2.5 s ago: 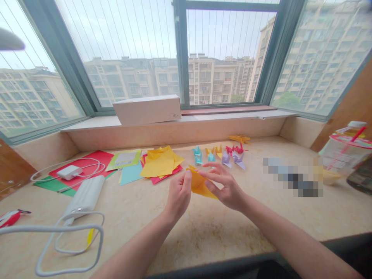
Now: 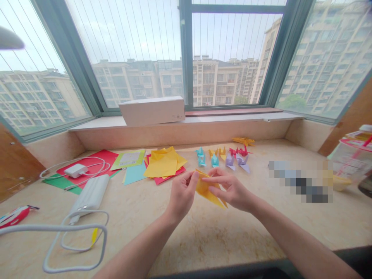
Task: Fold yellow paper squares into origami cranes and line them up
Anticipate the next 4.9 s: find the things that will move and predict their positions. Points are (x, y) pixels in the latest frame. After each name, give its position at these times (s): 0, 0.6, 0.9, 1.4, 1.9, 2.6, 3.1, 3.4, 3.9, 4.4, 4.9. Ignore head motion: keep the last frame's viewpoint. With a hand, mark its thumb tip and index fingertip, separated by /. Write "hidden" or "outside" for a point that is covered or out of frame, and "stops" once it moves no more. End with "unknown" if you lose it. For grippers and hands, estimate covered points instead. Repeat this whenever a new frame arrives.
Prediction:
folded yellow origami paper: (206, 191) (206, 190) (207, 183) (210, 183) (212, 180) (215, 190) (214, 191) (213, 192) (215, 185) stops
left hand: (200, 173)/(205, 177) (198, 172)/(202, 180) (199, 172)/(198, 168) (202, 176)/(202, 177) (200, 179)/(201, 179) (207, 186)/(210, 184) (206, 185)/(206, 190) (208, 186)/(205, 192) (206, 182)/(211, 181) (205, 179)/(206, 192) (208, 181)/(207, 193)
right hand: (210, 189)/(201, 181) (210, 190)/(201, 181) (212, 181)/(209, 160) (213, 177)/(210, 169) (216, 173)/(216, 170) (213, 179)/(211, 172) (213, 178)/(211, 181) (212, 181)/(210, 185) (217, 171)/(215, 175) (216, 172)/(215, 175) (218, 170)/(215, 169)

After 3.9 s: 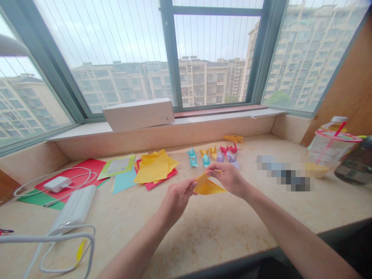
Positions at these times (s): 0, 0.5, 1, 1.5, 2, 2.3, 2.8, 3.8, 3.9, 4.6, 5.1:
folded yellow origami paper: (206, 186) (204, 186) (207, 185) (192, 167) (205, 186) (204, 187) (203, 188) (200, 185) (199, 185) (197, 184) (195, 184)
left hand: (196, 184)/(201, 183) (195, 181)/(197, 193) (197, 183)/(198, 194) (188, 173)/(190, 175) (201, 184)/(204, 196) (200, 182)/(201, 189) (198, 183)/(198, 182) (191, 176)/(193, 174) (190, 176)/(193, 172) (187, 174)/(191, 171) (184, 173)/(188, 169)
right hand: (206, 172)/(205, 175) (206, 173)/(205, 175) (207, 171)/(205, 169) (205, 171)/(201, 162) (202, 177)/(197, 181) (203, 176)/(191, 179) (198, 187)/(190, 176) (202, 179)/(197, 175) (202, 179)/(197, 176) (203, 182)/(196, 177) (202, 189)/(191, 182)

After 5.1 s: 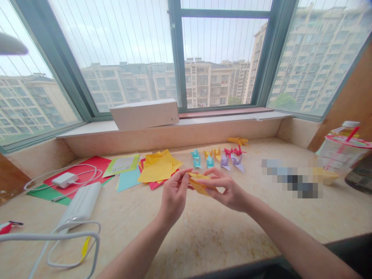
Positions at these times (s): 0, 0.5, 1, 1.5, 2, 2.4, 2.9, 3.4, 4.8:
folded yellow origami paper: (201, 184) (200, 183) (201, 184) (200, 181) (202, 182) (203, 179) (207, 184) (205, 193) (204, 206)
left hand: (189, 174)/(193, 170) (190, 173)/(194, 173) (193, 175)/(195, 172) (189, 173)/(192, 172) (199, 185)/(201, 181) (197, 177)/(199, 184) (206, 184)/(206, 187) (206, 182)/(209, 193) (206, 183)/(216, 196)
right hand: (207, 190)/(196, 182) (206, 194)/(195, 181) (206, 190)/(196, 180) (206, 184)/(198, 171) (206, 182)/(203, 181) (211, 172)/(206, 170) (213, 172)/(210, 161) (211, 172)/(207, 169) (207, 180)/(201, 184)

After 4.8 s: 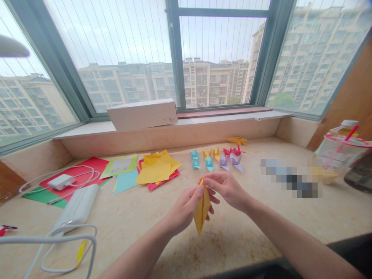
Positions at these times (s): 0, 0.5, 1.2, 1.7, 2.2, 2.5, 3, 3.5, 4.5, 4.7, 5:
folded yellow origami paper: (202, 208) (202, 207) (203, 201) (201, 188) (203, 184) (205, 185) (208, 181) (211, 172) (194, 170) stops
left hand: (205, 185)/(215, 197) (207, 185)/(214, 200) (208, 188)/(213, 198) (209, 188)/(211, 187) (210, 189)/(208, 184) (208, 188)/(211, 186) (208, 188)/(211, 192) (202, 182)/(205, 192) (180, 168)/(182, 176) stops
right hand: (205, 181)/(199, 185) (204, 183)/(200, 189) (205, 181)/(199, 186) (207, 175)/(203, 175) (210, 170)/(208, 173) (208, 173)/(205, 176) (213, 166)/(210, 172) (223, 157)/(216, 161) (211, 165)/(208, 174) (210, 166)/(207, 176) (211, 166)/(207, 172)

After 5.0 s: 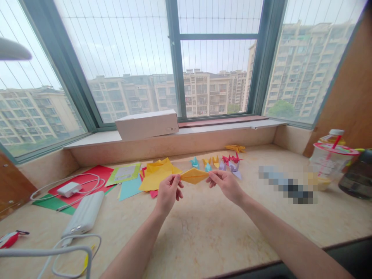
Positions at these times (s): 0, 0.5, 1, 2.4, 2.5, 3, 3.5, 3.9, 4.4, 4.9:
folded yellow origami paper: (194, 176) (193, 176) (190, 176) (189, 180) (189, 180) (184, 179) (186, 179) (189, 180) (191, 183) (197, 187)
left hand: (181, 175)/(182, 183) (180, 174)/(181, 174) (183, 176)/(182, 171) (188, 187)/(184, 171) (188, 188)/(185, 171) (184, 186)/(177, 171) (186, 187)/(179, 171) (189, 188)/(185, 172) (191, 190)/(189, 173) (199, 189)/(198, 177)
right hand: (210, 173)/(206, 179) (208, 179)/(205, 177) (204, 185)/(202, 184) (203, 193)/(202, 196) (203, 194)/(202, 198) (203, 195)/(203, 199) (202, 194)/(204, 199) (202, 195)/(204, 201) (206, 187)/(201, 179) (205, 189)/(200, 186)

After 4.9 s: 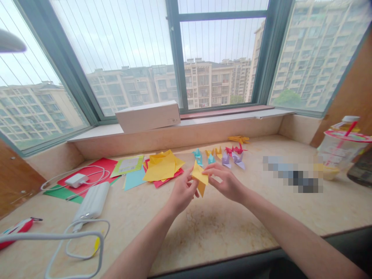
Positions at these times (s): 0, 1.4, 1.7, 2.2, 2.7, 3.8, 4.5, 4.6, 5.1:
left hand: (201, 178)/(200, 167) (198, 174)/(201, 166) (201, 177)/(203, 172) (199, 175)/(196, 166) (200, 174)/(197, 164) (195, 172)/(195, 162) (200, 173)/(199, 175) (202, 175)/(201, 175) (205, 180)/(206, 177)
right hand: (208, 179)/(203, 176) (211, 176)/(204, 174) (212, 174)/(207, 171) (210, 171)/(205, 169) (211, 171)/(206, 172) (211, 172)/(205, 167) (208, 174)/(204, 172) stops

